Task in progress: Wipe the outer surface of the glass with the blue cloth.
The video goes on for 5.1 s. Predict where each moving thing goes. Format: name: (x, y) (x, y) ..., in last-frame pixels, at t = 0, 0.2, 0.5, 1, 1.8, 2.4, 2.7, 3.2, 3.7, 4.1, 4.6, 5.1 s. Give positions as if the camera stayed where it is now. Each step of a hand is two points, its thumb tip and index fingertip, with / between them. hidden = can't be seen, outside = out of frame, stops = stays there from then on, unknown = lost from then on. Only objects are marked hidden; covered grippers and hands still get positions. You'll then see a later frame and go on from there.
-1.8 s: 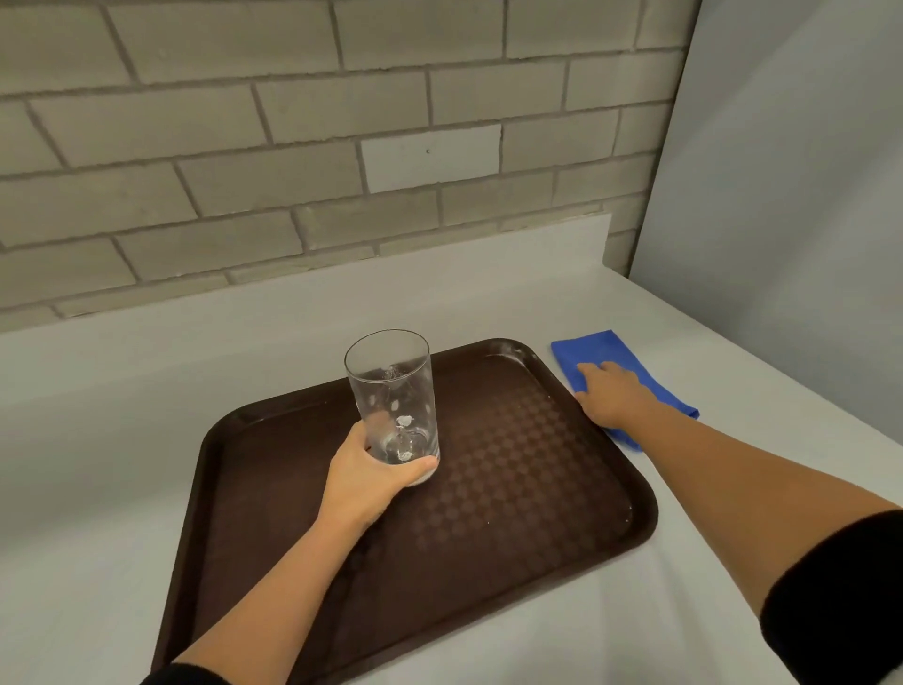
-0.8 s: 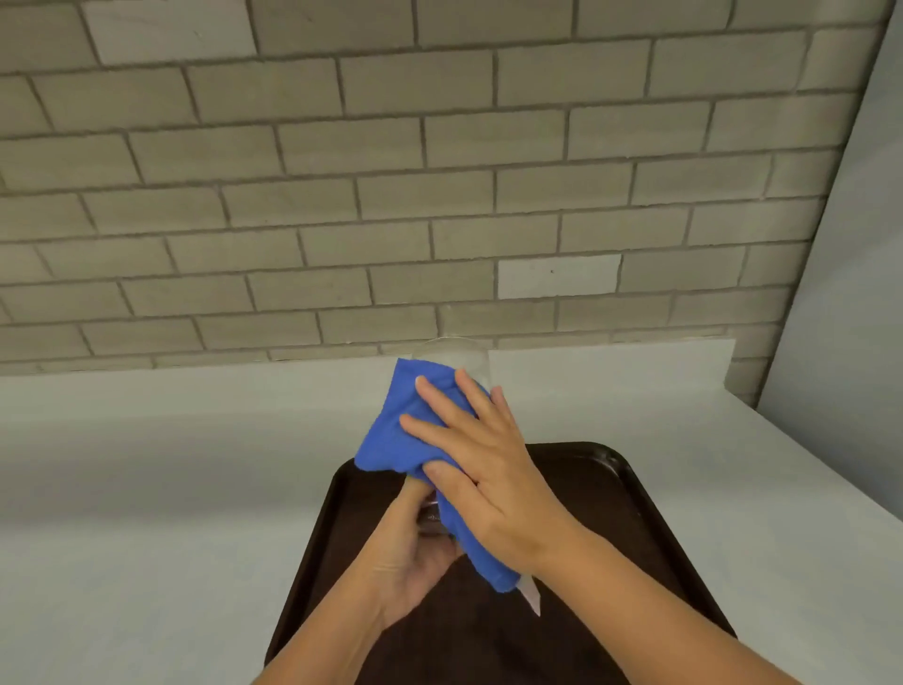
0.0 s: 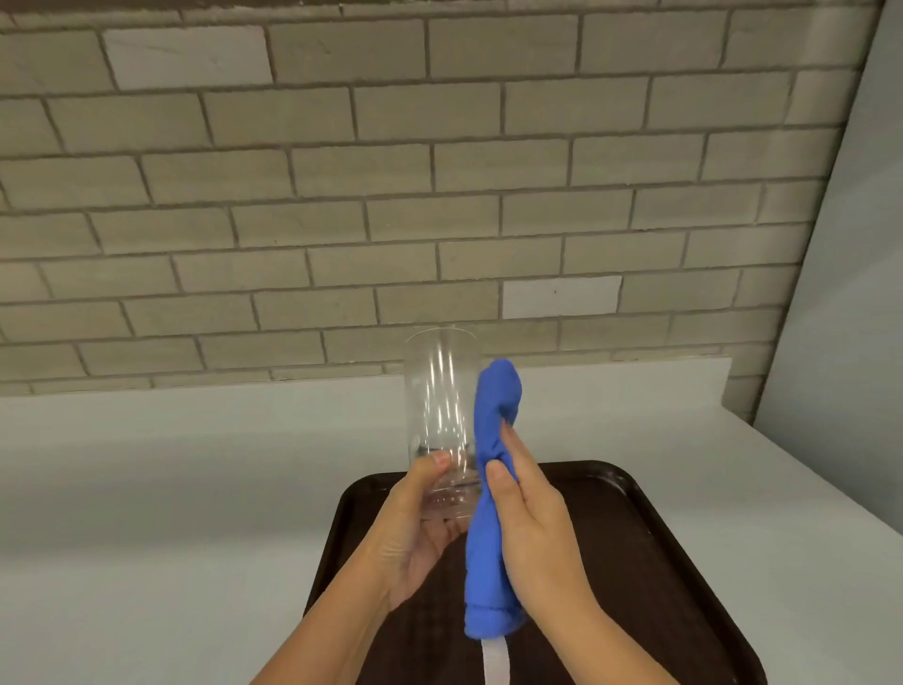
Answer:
clear drinking glass: (444, 424) (459, 426) (469, 382) (458, 361) (484, 405) (497, 441) (484, 432) (475, 416) (482, 379) (520, 372) (462, 398) (453, 431)
blue cloth: (491, 494) (461, 460) (456, 356) (501, 355) (528, 472) (499, 389) (456, 449) (454, 418) (516, 451) (546, 447) (487, 388) (455, 417)
left hand: (460, 459)/(488, 466) (458, 457)/(491, 450) (483, 404)/(512, 416) (470, 386)/(496, 402) (532, 483)/(512, 436) (534, 511)/(510, 467) (514, 511)/(509, 472) (500, 492)/(503, 457) (512, 452)/(492, 403) (531, 425)/(491, 352) (491, 389)/(499, 380) (470, 448)/(498, 429)
right hand: (480, 463)/(471, 417) (450, 463)/(442, 402) (452, 343)/(441, 301) (504, 314)/(477, 312) (529, 449)/(520, 392) (496, 395)/(470, 390) (482, 450)/(451, 439) (488, 416)/(457, 388) (556, 396)/(490, 394) (577, 395)/(524, 386) (475, 367)/(457, 318) (453, 424)/(436, 363)

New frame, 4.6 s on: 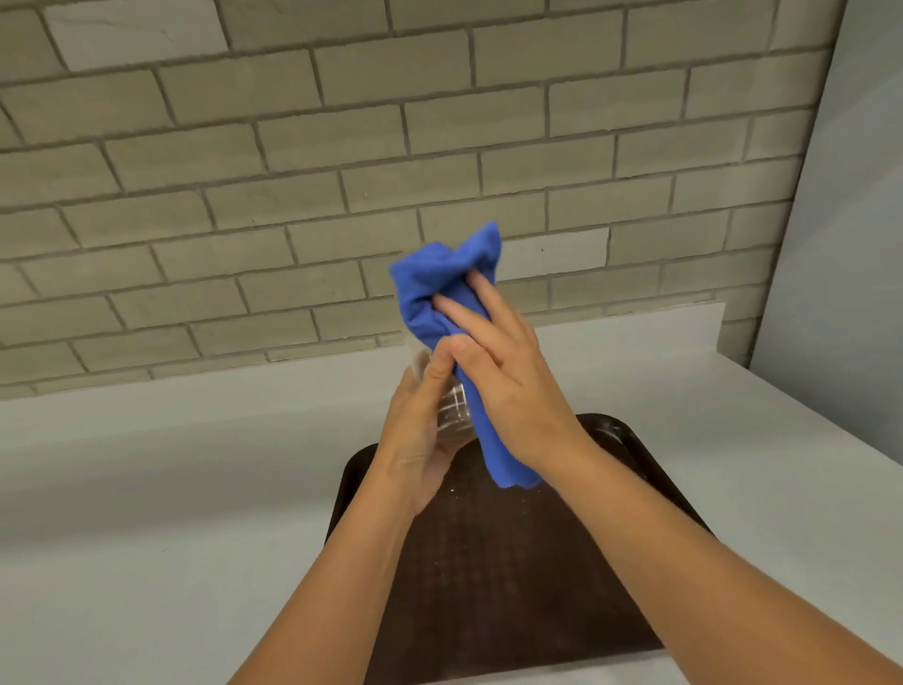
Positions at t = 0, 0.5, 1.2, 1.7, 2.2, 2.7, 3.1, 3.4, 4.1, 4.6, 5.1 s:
clear drinking glass: (443, 356) (434, 388) (453, 332) (456, 330) (437, 341) (445, 337) (419, 366) (400, 361) (391, 367) (418, 344) (427, 353)
blue cloth: (459, 339) (428, 367) (501, 368) (486, 378) (486, 372) (481, 380) (446, 340) (443, 398) (428, 441) (469, 361) (437, 332)
left hand: (467, 342)/(481, 336) (451, 401)/(480, 382) (476, 364)/(466, 326) (486, 344)/(449, 337) (438, 357)/(473, 350) (456, 334)/(420, 313) (437, 358)/(463, 351) (408, 349)/(452, 357) (397, 354)/(443, 361) (416, 336)/(458, 343) (407, 325)/(449, 318)
right hand: (450, 322)/(429, 275) (430, 378)/(408, 320) (489, 320)/(494, 272) (491, 335)/(500, 280) (486, 312)/(459, 304) (486, 321)/(494, 280) (427, 304)/(441, 240) (429, 347)/(434, 295) (410, 404)/(420, 336) (461, 304)/(444, 297) (434, 310)/(429, 257)

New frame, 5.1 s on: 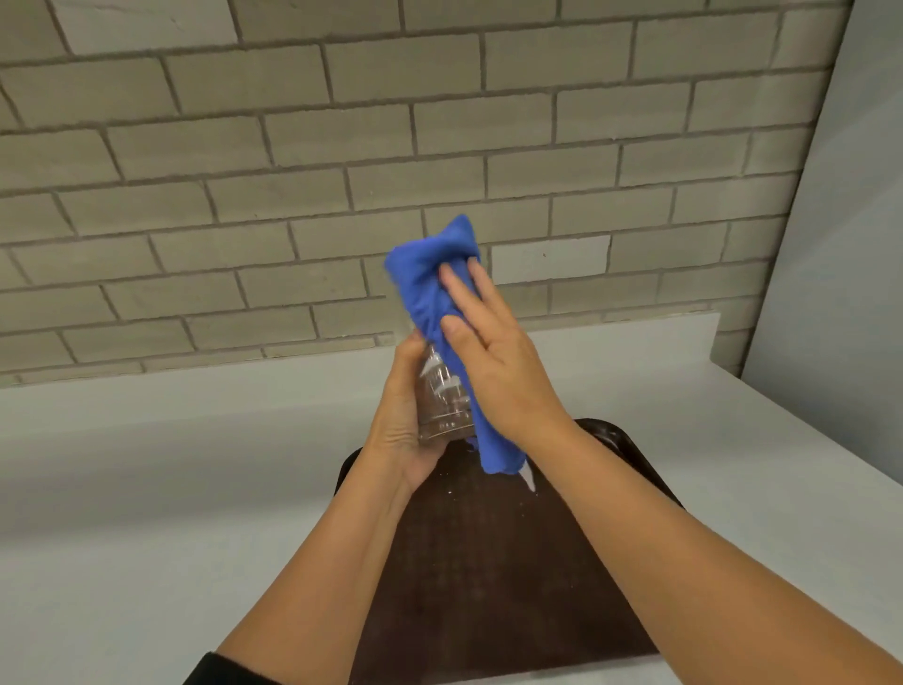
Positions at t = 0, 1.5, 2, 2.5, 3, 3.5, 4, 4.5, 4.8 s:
clear drinking glass: (437, 353) hidden (481, 332) (461, 346) (443, 352) (450, 324) (445, 330) (445, 347) (442, 347)
blue cloth: (449, 332) hidden hidden (473, 296) (457, 352) (487, 397) (471, 402) (482, 337) (480, 419)

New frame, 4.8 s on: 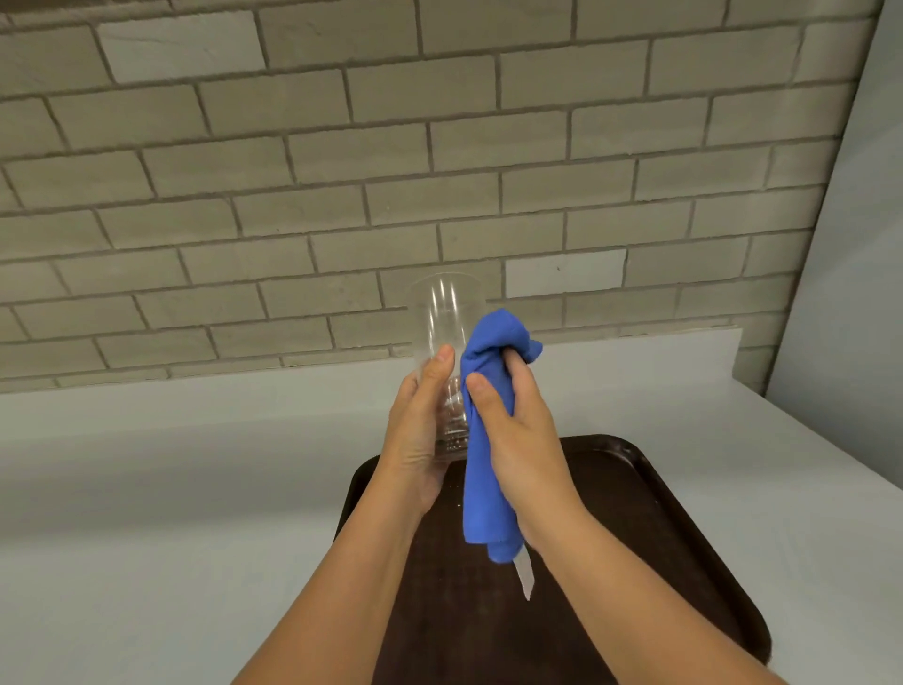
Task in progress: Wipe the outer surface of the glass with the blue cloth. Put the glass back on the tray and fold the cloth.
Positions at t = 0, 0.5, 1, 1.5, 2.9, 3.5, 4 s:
clear drinking glass: (449, 362) (446, 345) (470, 404) (508, 466) (516, 472) stops
blue cloth: (485, 435) (499, 426) (618, 415) (676, 410) (628, 421) (781, 450) (759, 527)
left hand: (459, 354)/(473, 370) (464, 349)/(435, 338) (496, 405)/(437, 379) (549, 487)/(479, 426) (609, 308)/(638, 329) (759, 395)/(759, 393) (702, 456)/(704, 463)
right hand: (468, 371)/(483, 328) (492, 354)/(464, 377) (655, 354)/(596, 357) (723, 353)/(664, 350) (669, 341)/(649, 330) (804, 388)/(820, 364) (740, 463)/(731, 443)

